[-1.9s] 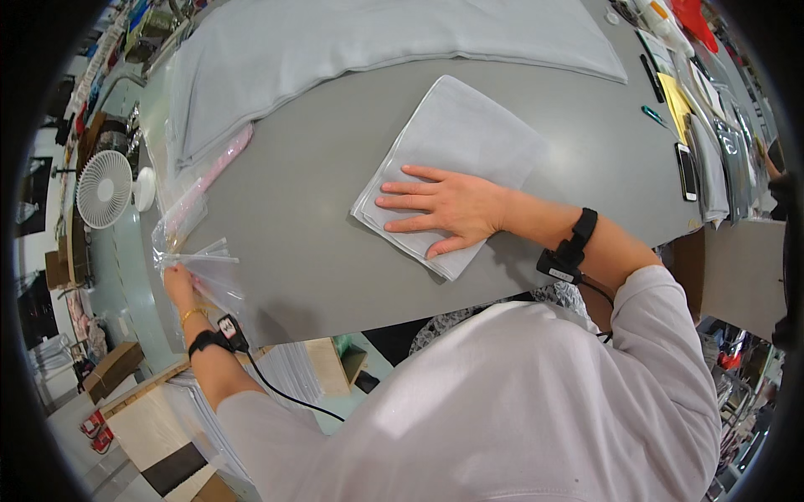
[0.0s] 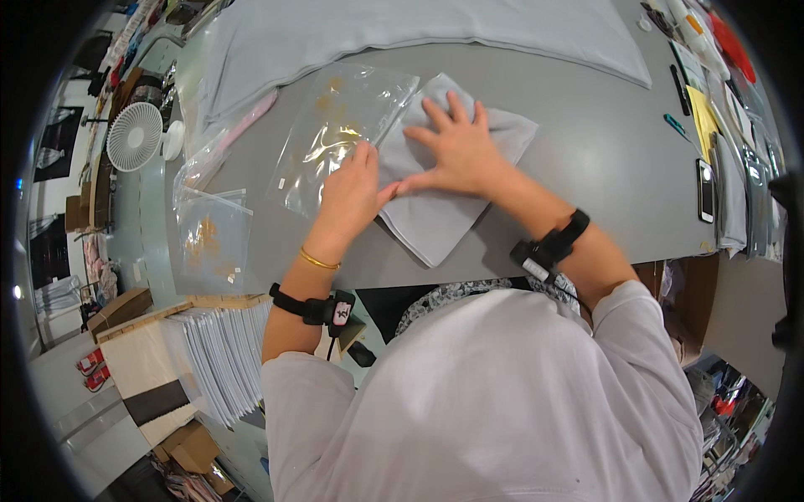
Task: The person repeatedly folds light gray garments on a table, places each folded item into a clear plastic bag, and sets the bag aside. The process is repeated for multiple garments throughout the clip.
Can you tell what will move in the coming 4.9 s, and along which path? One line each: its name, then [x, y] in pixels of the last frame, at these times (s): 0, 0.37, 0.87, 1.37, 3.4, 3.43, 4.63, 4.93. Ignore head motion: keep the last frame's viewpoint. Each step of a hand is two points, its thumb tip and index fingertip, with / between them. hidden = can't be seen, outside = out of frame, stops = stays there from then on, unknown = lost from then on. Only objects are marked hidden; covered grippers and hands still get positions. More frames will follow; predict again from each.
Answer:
light gray garment: [450, 176] [487, 182] [459, 190] [399, 162] [387, 152] [388, 151] [221, 300] [144, 400]
clear plastic bag with gold print: [342, 138] [361, 167] [404, 133] [388, 156] [385, 150] [386, 149] [222, 298] [144, 401]
left hand: [397, 184]/[371, 149] [399, 203]/[396, 182] [384, 191]/[406, 151] [478, 266]/[466, 222] [392, 254]/[392, 244] [393, 255]/[392, 246] [211, 335]/[210, 318] [141, 400]/[138, 395]
right hand: [414, 178]/[418, 120] [469, 192]/[454, 161] [427, 196]/[422, 163] [452, 191]/[414, 179] [415, 252]/[408, 236] [414, 255]/[407, 240] [410, 122]/[411, 117] [444, 138]/[447, 135]

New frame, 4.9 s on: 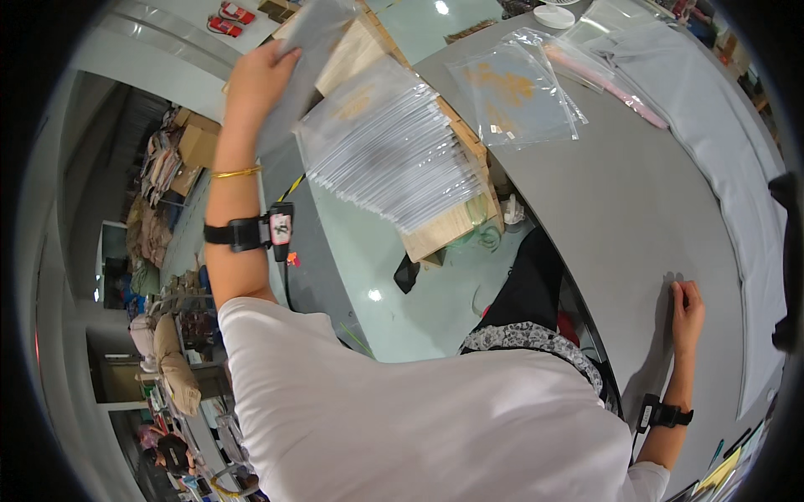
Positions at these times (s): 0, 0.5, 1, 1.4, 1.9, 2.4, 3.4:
light gray garment: [305, 60] [354, 103] [338, 98] [363, 104] [351, 100] [360, 100] hidden
clear plastic bag with gold print: [305, 60] [354, 100] [338, 94] [363, 102] [353, 98] [358, 97] hidden
left hand: [302, 57]/[302, 52] [357, 107]/[358, 97] [294, 124]/[311, 111] [312, 130]/[334, 126] [310, 129]/[341, 122] [386, 136]/[380, 160] [720, 194]/[714, 213]
right hand: [676, 287]/[677, 287] [670, 302]/[672, 300] [670, 301]/[672, 299] [669, 301]/[671, 299] [668, 302]/[670, 301] [675, 304]/[678, 303] [740, 406]/[746, 398]

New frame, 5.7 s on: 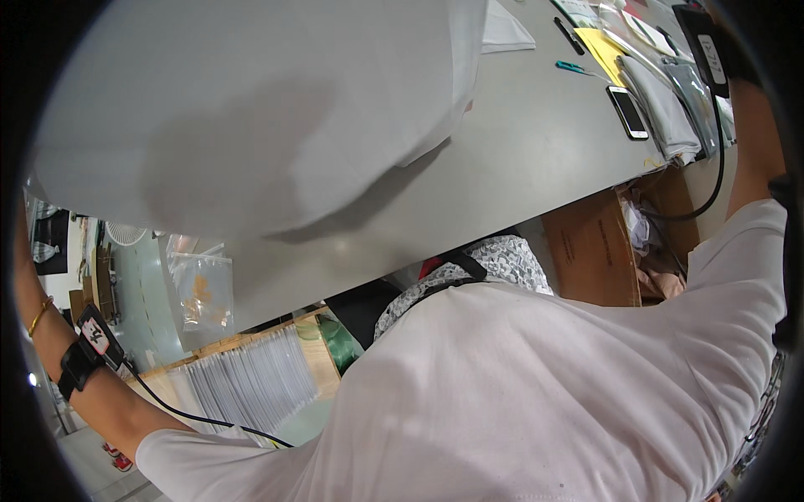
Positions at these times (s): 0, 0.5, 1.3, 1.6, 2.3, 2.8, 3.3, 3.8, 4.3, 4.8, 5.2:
light gray garment: hidden hidden [353, 183] [371, 196] [368, 187] [367, 157] [385, 159] [346, 184] [334, 193] [369, 164] [369, 164]

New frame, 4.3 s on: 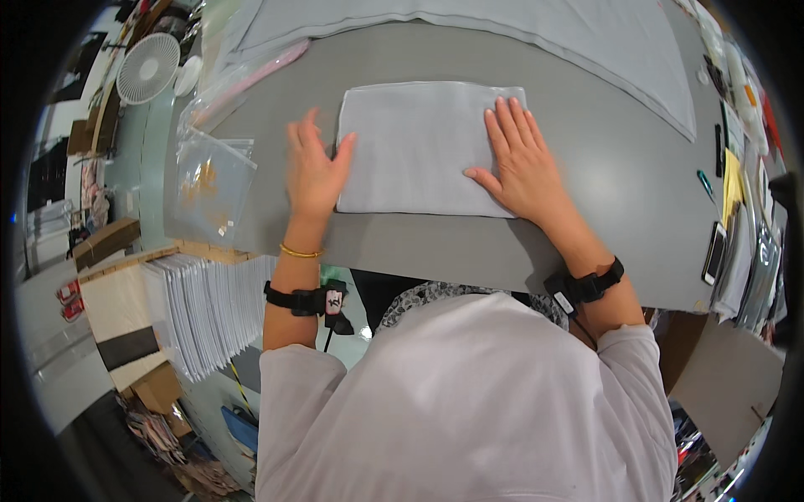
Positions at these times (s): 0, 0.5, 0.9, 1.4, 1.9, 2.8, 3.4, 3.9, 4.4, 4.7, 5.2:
light gray garment: [430, 148] [489, 142] [489, 142] [489, 142] [489, 142] [489, 142] [489, 142] [487, 158] [492, 189] [477, 162] [434, 124]
clear plastic bag with gold print: [211, 186] [211, 186] [211, 186] [215, 172] [392, 289] [473, 281] [152, 163] [375, 75] [413, 124] [409, 105] [425, 112]
left hand: [339, 137]/[320, 119] [446, 165]/[419, 127] [223, 123]/[204, 130] [194, 135]/[195, 136] [395, 246]/[393, 240] [403, 275]/[405, 263] [214, 93]/[211, 82] [438, 145]/[416, 105] [436, 188]/[451, 171] [417, 162]/[445, 124] [493, 243]/[477, 187]
right hand: [473, 162]/[494, 108] [482, 133]/[491, 82] [465, 191]/[452, 141] [448, 155]/[445, 109] [433, 259]/[410, 247] [535, 260]/[527, 255] [524, 164]/[529, 137] [441, 169]/[461, 119] [483, 186]/[484, 160] [438, 165]/[436, 123] [458, 168]/[443, 138]

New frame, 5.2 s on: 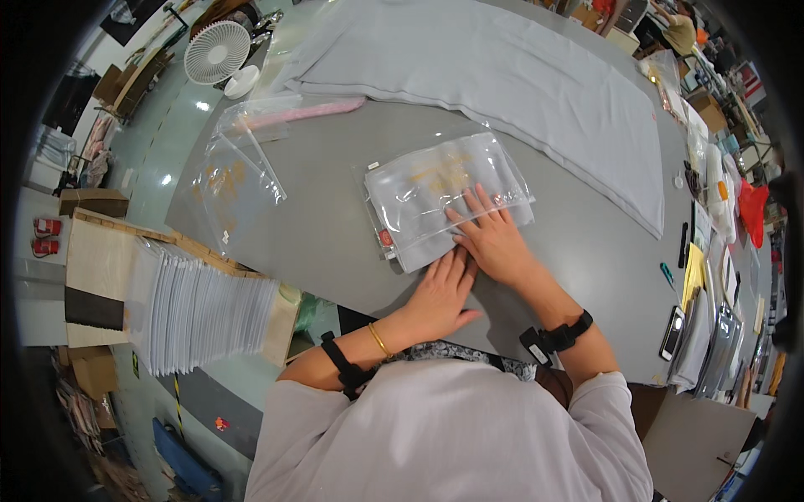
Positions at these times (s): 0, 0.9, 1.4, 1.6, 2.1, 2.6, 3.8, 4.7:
light gray garment: [450, 203] [448, 186] [450, 183] [452, 182] [452, 184] [451, 201] [440, 198] [444, 194]
clear plastic bag with gold print: [446, 191] [453, 177] [457, 177] [458, 176] [460, 178] [458, 199] [435, 197] [444, 193]
left hand: [477, 313]/[473, 263] [480, 297]/[474, 253] [480, 299]/[484, 258] [481, 300]/[487, 258] [484, 299]/[479, 255] [464, 323]/[471, 311] [456, 243]/[460, 200] [432, 284]/[433, 267]
right hand: [458, 245]/[451, 217] [412, 211]/[411, 196] [392, 206]/[407, 208] [393, 203]/[410, 205] [412, 199]/[414, 190] [421, 253]/[402, 223] [465, 233]/[477, 214] [472, 202]/[482, 166]

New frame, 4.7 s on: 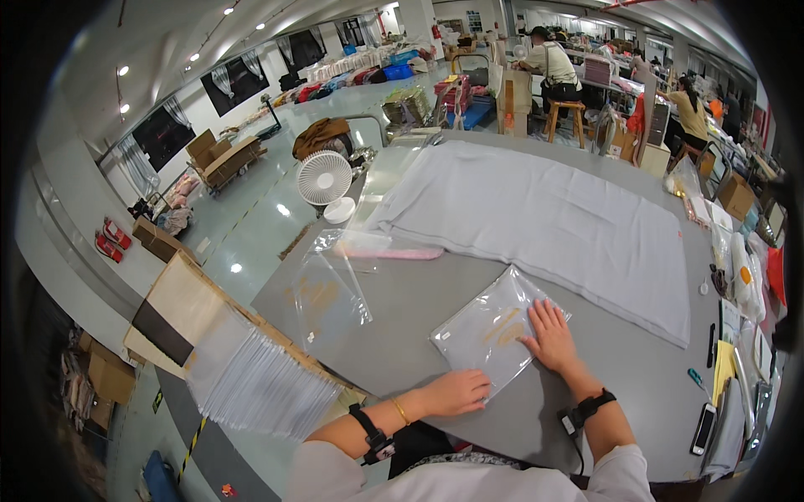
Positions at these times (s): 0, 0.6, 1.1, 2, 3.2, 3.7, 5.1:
light gray garment: [500, 333] [503, 329] [499, 336] [491, 335] [212, 348] hidden hidden
clear plastic bag with gold print: [500, 333] [504, 327] [500, 334] [491, 335] [209, 346] hidden hidden
light gray garment: [546, 226] [546, 226] [546, 226] [546, 226] [546, 226] [566, 235] [535, 288]
left hand: [483, 406]/[485, 392] [470, 397]/[478, 391] [456, 404]/[460, 398] [442, 361]/[433, 357] [193, 379]/[214, 388] [438, 319]/[443, 333] [390, 216]/[390, 216]
right hand: [522, 340]/[533, 310] [485, 401]/[488, 390] [562, 355]/[560, 351] [530, 332]/[527, 299] [461, 392]/[462, 371] [656, 317]/[658, 310] [721, 385]/[723, 380]

